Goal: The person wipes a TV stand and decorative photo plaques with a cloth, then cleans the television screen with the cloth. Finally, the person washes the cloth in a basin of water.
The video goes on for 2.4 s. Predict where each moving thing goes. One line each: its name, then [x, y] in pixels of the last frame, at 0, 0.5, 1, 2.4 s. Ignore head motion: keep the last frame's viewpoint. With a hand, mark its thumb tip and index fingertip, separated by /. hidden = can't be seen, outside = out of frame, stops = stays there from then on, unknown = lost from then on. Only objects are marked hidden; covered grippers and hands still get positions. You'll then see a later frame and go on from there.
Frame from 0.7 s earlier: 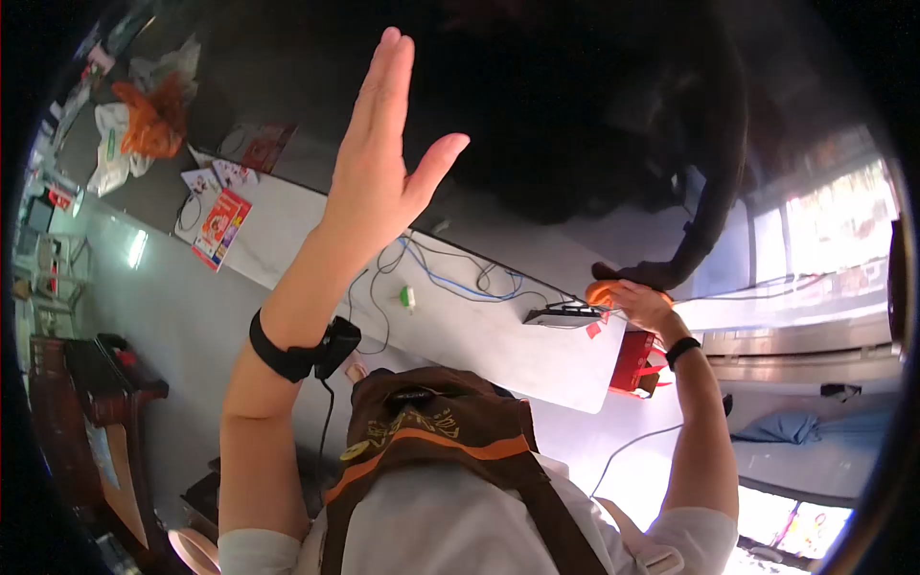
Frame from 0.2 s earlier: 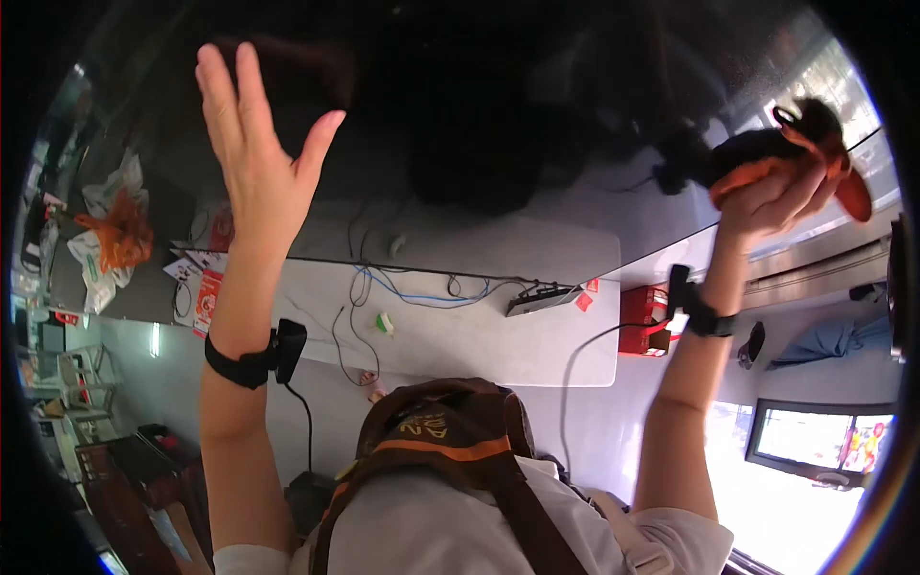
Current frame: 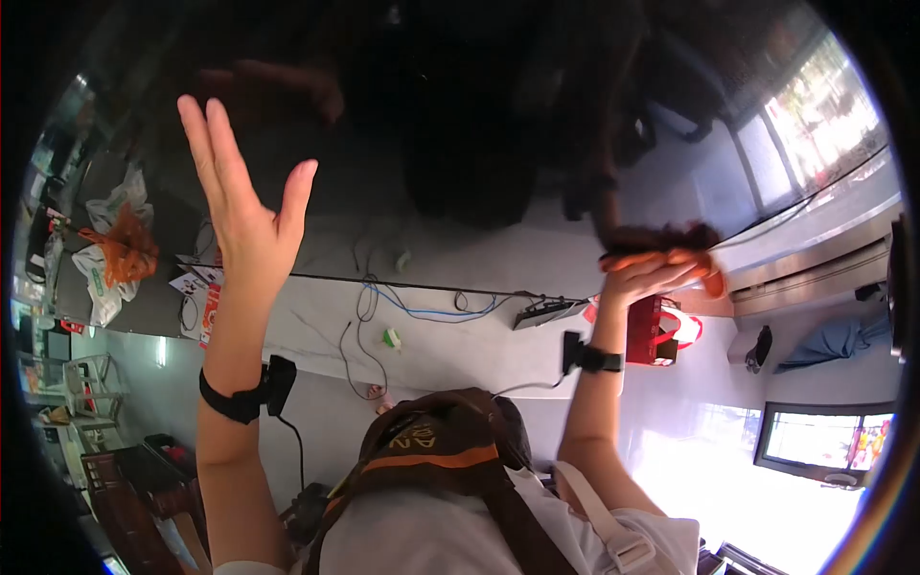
orange cloth: [667, 262] [532, 280] [187, 261] outside
left hand: [310, 155]/[218, 94] [225, 411]/[171, 400] [237, 552]/[210, 562] outside
right hand: [663, 252]/[698, 255] [518, 296]/[520, 287] [189, 286]/[196, 271] outside

